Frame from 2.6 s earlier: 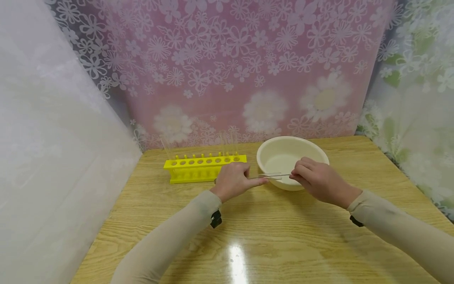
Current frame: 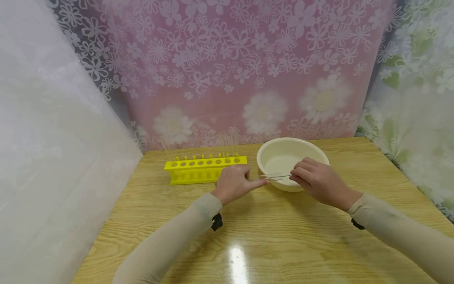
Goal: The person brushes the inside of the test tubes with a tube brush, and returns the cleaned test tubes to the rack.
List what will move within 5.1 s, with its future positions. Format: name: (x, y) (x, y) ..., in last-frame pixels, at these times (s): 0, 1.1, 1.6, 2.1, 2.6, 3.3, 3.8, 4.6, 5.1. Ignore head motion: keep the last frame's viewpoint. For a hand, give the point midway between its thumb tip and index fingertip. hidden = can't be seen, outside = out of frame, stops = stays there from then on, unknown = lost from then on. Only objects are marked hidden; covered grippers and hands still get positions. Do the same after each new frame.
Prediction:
wire test tube brush: (271, 177) (269, 178) (271, 181) (278, 180) (283, 177) (294, 176) (299, 174) (307, 171) (288, 174)
right hand: (295, 178) (293, 181) (299, 182) (305, 181) (313, 178) (329, 174) (336, 171) (346, 168) (325, 170)

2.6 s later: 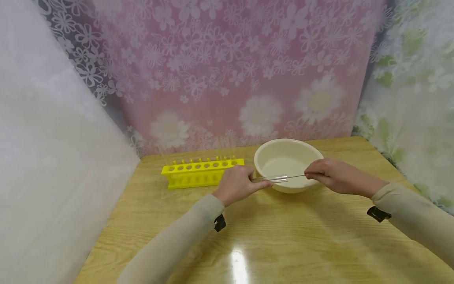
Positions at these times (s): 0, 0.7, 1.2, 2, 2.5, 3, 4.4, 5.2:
wire test tube brush: (279, 178) (290, 177) (296, 175) (304, 172) (285, 176) (267, 181) (298, 174) (279, 177)
clear glass test tube: (255, 180) (254, 179) (249, 180) (243, 180) (244, 179) (250, 182) (238, 183) (244, 180)
left hand: (265, 186) (264, 184) (258, 185) (253, 184) (254, 184) (260, 185) (246, 187) (255, 185)
right hand: (310, 179) (325, 174) (332, 171) (341, 168) (320, 171) (289, 180) (335, 168) (309, 173)

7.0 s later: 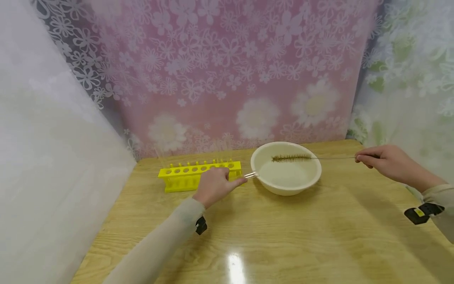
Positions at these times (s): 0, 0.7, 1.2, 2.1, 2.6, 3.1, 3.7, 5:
clear glass test tube: (231, 179) (241, 176) (247, 172) (252, 169) (253, 168) (251, 168) (230, 157) (205, 150)
left hand: (240, 182) (251, 180) (255, 179) (259, 175) (261, 174) (259, 174) (235, 157) (215, 150)

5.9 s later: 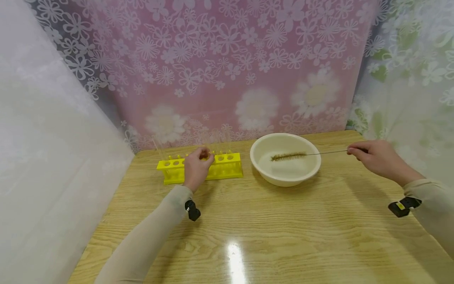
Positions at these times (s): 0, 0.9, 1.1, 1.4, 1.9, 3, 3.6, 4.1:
wire test tube brush: (315, 154) (306, 157) (304, 158) (300, 160) stops
left hand: (218, 154) (208, 157) (201, 159) (187, 160) (164, 158) (167, 152) stops
right hand: (351, 150) (337, 151) (333, 152) (329, 157) (324, 158) (325, 159) (327, 159) (331, 158)

